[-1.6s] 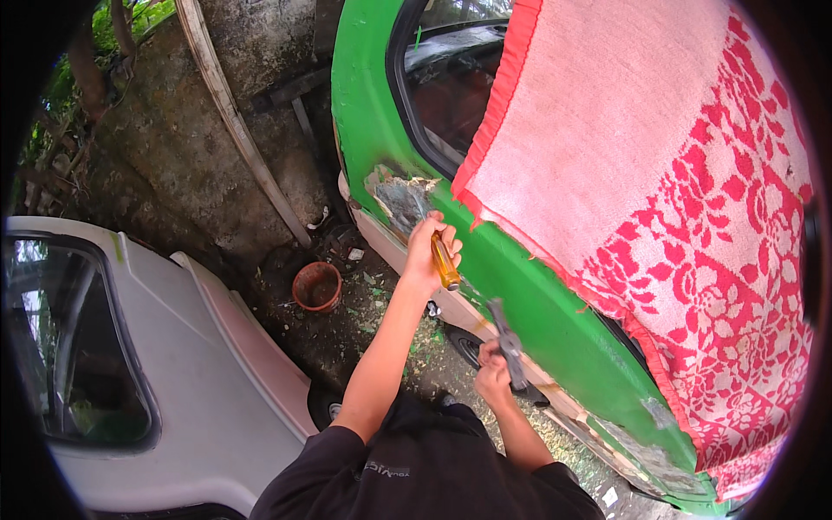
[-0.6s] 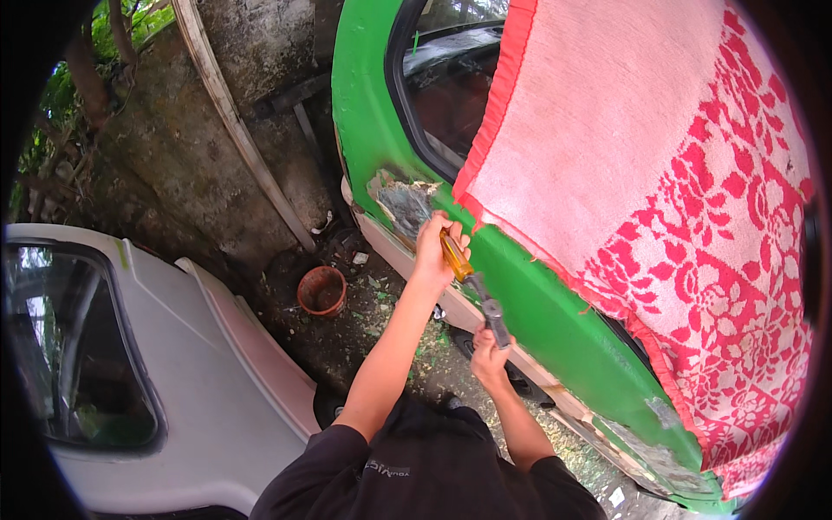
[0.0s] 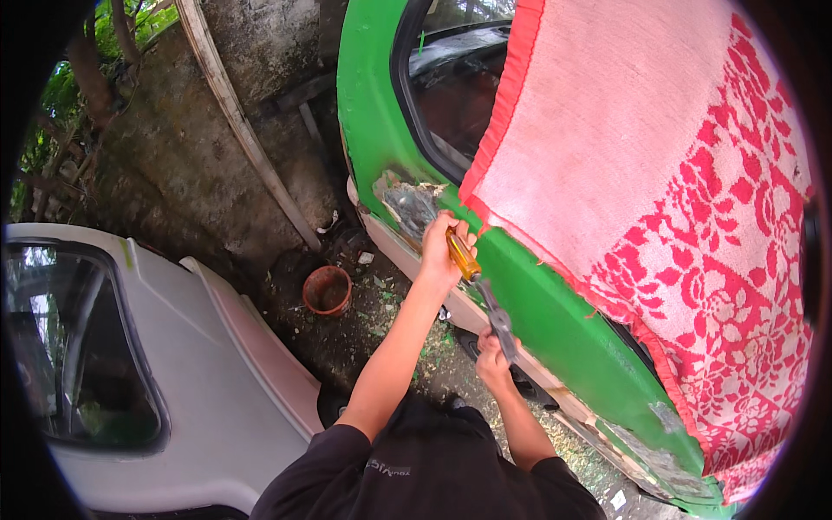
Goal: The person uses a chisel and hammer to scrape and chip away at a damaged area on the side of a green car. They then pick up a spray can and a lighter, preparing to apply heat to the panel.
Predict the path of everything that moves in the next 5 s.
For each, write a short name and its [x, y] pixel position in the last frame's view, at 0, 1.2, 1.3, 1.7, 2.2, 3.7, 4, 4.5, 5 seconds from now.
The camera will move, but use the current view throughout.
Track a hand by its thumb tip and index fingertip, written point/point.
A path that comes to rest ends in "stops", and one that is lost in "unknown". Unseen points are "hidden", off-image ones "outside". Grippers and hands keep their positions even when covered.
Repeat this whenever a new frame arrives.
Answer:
yellow-handled screwdriver-like chisel: [459, 251] [460, 243] [456, 246] [449, 244] [454, 262] [433, 263] [416, 251] [427, 265] [414, 255]
dark metal hammer: [497, 322] [502, 311] [524, 327] [516, 315] [524, 337] [486, 398] [476, 347] [480, 350] [468, 328]
left hand: [458, 219]/[452, 222] [455, 212]/[451, 216] [454, 214]/[450, 217] [447, 217]/[443, 219] [455, 227]/[453, 223] [437, 228]/[435, 225] [427, 222]/[421, 223] [437, 233]/[435, 228] [424, 225]/[421, 224]
right hand: [492, 345]/[486, 348] [504, 337]/[492, 342] [515, 343]/[497, 347] [511, 331]/[494, 344] [519, 352]/[495, 357] [461, 361]/[461, 361] [468, 355]/[465, 347] [459, 359]/[460, 361] [468, 344]/[468, 344]

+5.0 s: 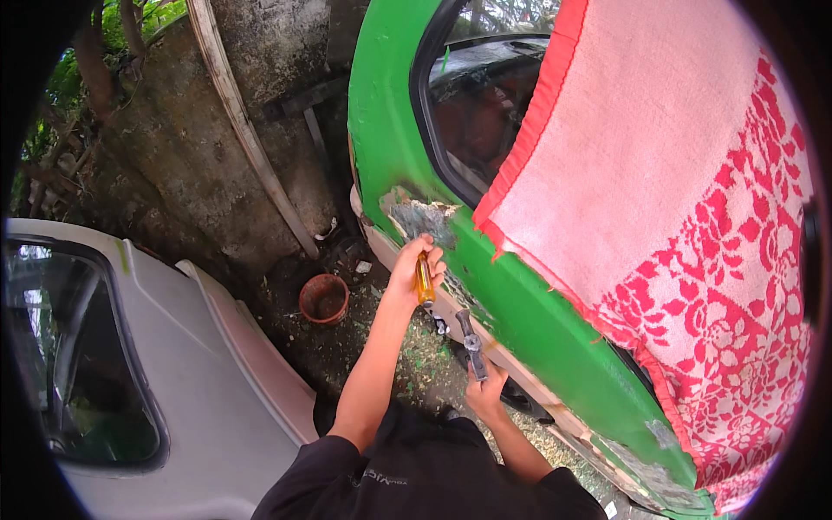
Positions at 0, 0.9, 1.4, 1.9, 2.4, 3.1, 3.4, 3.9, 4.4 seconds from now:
yellow-handled screwdriver-like chisel: [422, 274] [433, 277] [419, 270] [432, 307] [470, 309] [464, 287] [471, 278] [457, 263] [457, 266]
dark metal hammer: [473, 348] [445, 351] [465, 343] [493, 350] [520, 326] [528, 328] [521, 361] [504, 354] [529, 405]
left hand: [434, 245]/[431, 244] [444, 243]/[440, 246] [430, 242]/[426, 248] [427, 277]/[440, 269] [462, 292]/[476, 292] [451, 259]/[468, 271] [454, 248]/[473, 262] [441, 237]/[458, 251] [441, 234]/[460, 248]
right hand: [473, 364]/[473, 364] [450, 366]/[458, 365] [467, 363]/[466, 358] [486, 367]/[478, 379] [480, 338]/[498, 333] [526, 339]/[509, 333] [506, 376]/[498, 367] [490, 376]/[490, 383] [488, 398]/[488, 396]

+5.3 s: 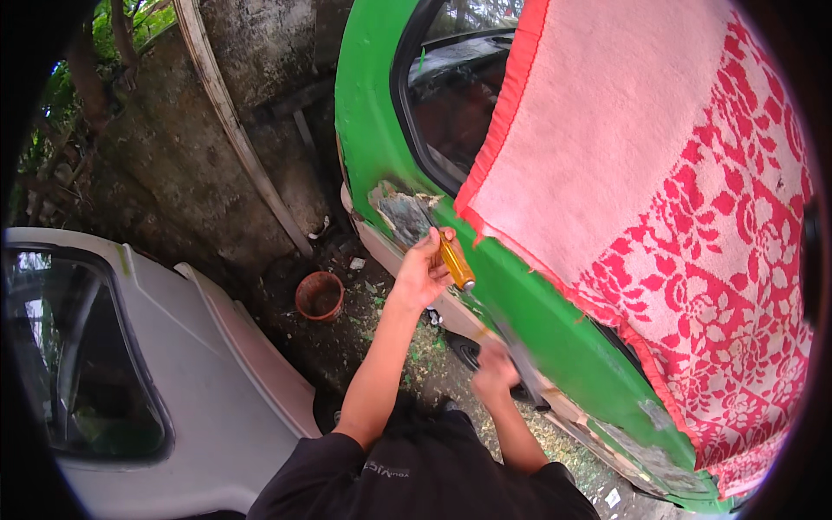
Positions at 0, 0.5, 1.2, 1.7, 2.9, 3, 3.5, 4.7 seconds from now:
yellow-handled screwdriver-like chisel: [451, 255] [462, 253] [465, 250] [467, 251] [453, 272] [452, 271] [440, 258] [454, 256]
dark metal hammer: [515, 359] [496, 324] [575, 366] [583, 372] [522, 332] [522, 333] [519, 330] [505, 326]
left hand: [431, 227]/[449, 239] [440, 227]/[456, 237] [441, 222]/[457, 232] [442, 223]/[460, 232] [437, 242]/[454, 255] [435, 237]/[452, 250] [423, 227]/[440, 242] [434, 228]/[451, 240]
right hand: [502, 362]/[494, 360] [488, 339]/[480, 343] [562, 377]/[536, 365] [566, 370]/[538, 358] [520, 342]/[499, 349] [521, 343]/[498, 349] [517, 345]/[493, 351] [488, 337]/[486, 334]

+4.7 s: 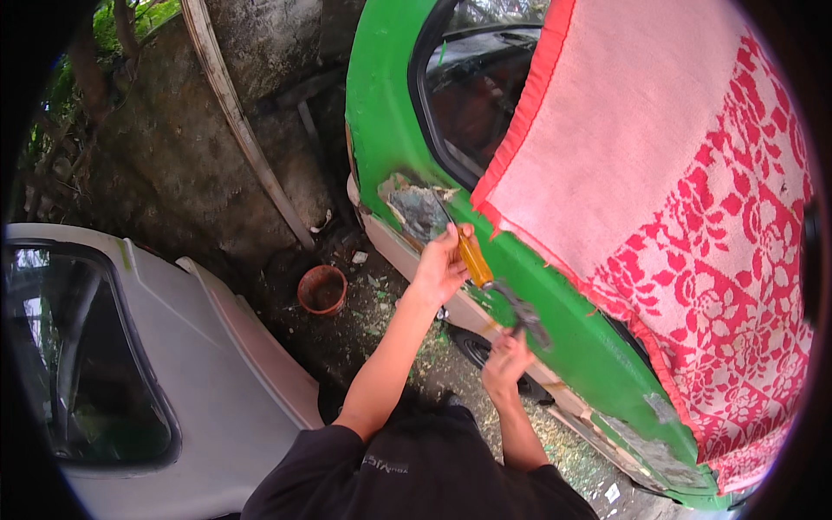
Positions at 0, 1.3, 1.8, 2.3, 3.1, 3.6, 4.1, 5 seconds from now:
yellow-handled screwdriver-like chisel: [469, 253] [474, 239] [468, 260] [455, 270] [458, 268] [471, 254] [461, 252] [468, 241]
dark metal hammer: [519, 324] [512, 309] [564, 324] [531, 326] [527, 335] [527, 328] [553, 378] [510, 307]
left hand: [449, 225]/[467, 238] [454, 216]/[474, 225] [448, 229]/[466, 242] [441, 236]/[455, 250] [448, 227]/[456, 242] [458, 217]/[465, 231] [446, 213]/[454, 227] [449, 207]/[459, 220]
right hand: [503, 335]/[500, 331] [506, 325]/[492, 332] [558, 335]/[533, 341] [525, 340]/[505, 346] [518, 350]/[504, 349] [513, 344]/[509, 341] [530, 366]/[522, 363] [500, 323]/[502, 323]

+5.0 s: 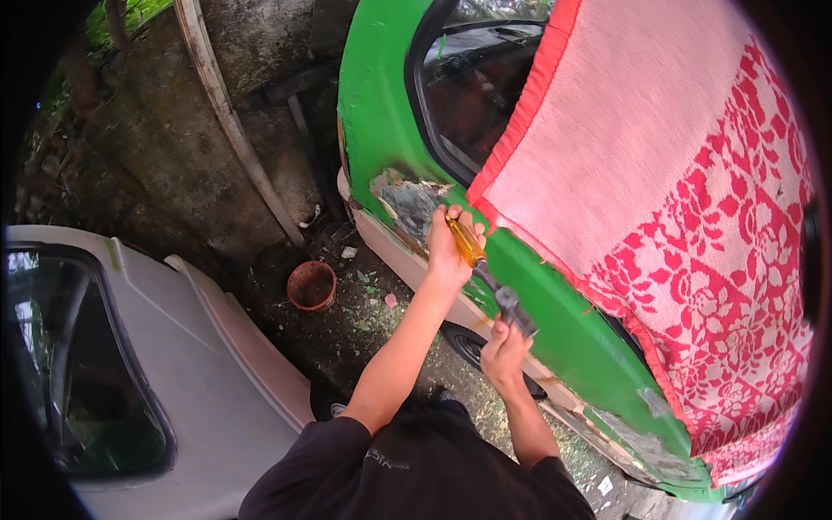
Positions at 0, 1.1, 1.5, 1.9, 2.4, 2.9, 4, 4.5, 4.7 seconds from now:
yellow-handled screwdriver-like chisel: [463, 239] [461, 244] [459, 244] [464, 237] [468, 236] [459, 255] [438, 261] [451, 257] [445, 251]
dark metal hammer: [506, 305] [552, 315] [565, 332] [583, 342] [553, 339] [566, 319] [513, 326] [510, 380] [475, 330]
left hand: [444, 204]/[454, 217] [441, 208]/[452, 224] [440, 209]/[451, 223] [442, 205]/[453, 217] [446, 204]/[458, 216] [445, 216]/[453, 232] [434, 218]/[438, 236] [437, 213]/[444, 231] [436, 210]/[440, 229]
right hand: [497, 322]/[498, 322] [537, 328]/[522, 325] [553, 341]/[536, 336] [567, 341]/[545, 335] [519, 323]/[520, 318] [553, 328]/[535, 329] [502, 339]/[489, 342] [484, 354]/[494, 346] [473, 348]/[479, 338]

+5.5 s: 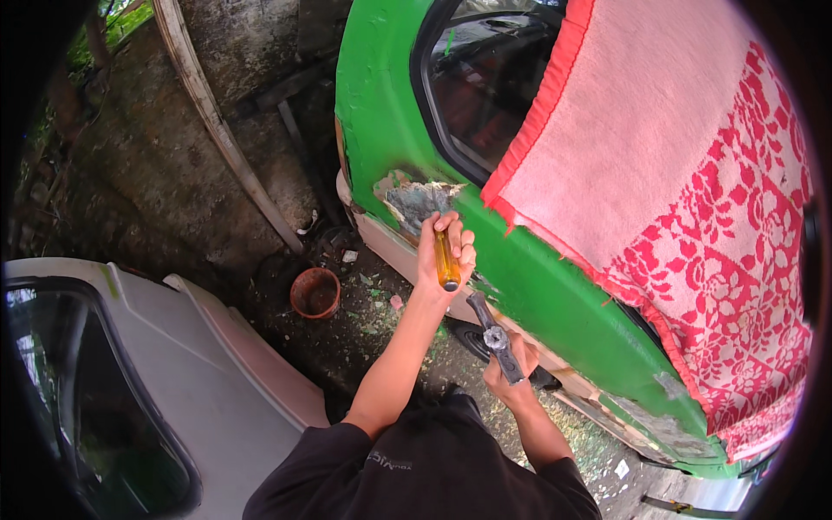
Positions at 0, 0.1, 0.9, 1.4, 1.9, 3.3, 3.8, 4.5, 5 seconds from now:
dark metal hammer: [497, 341] [502, 362] [504, 322] [530, 353] [511, 353] [516, 363] [520, 358] [492, 339] [502, 347]
right hand: [493, 349]/[498, 341] [488, 350]/[500, 349] [499, 333]/[497, 332] [505, 347]/[508, 353] [492, 349]/[499, 349] [503, 361]/[506, 356] [503, 357]/[506, 360] [492, 344]/[497, 340] [491, 356]/[497, 354]

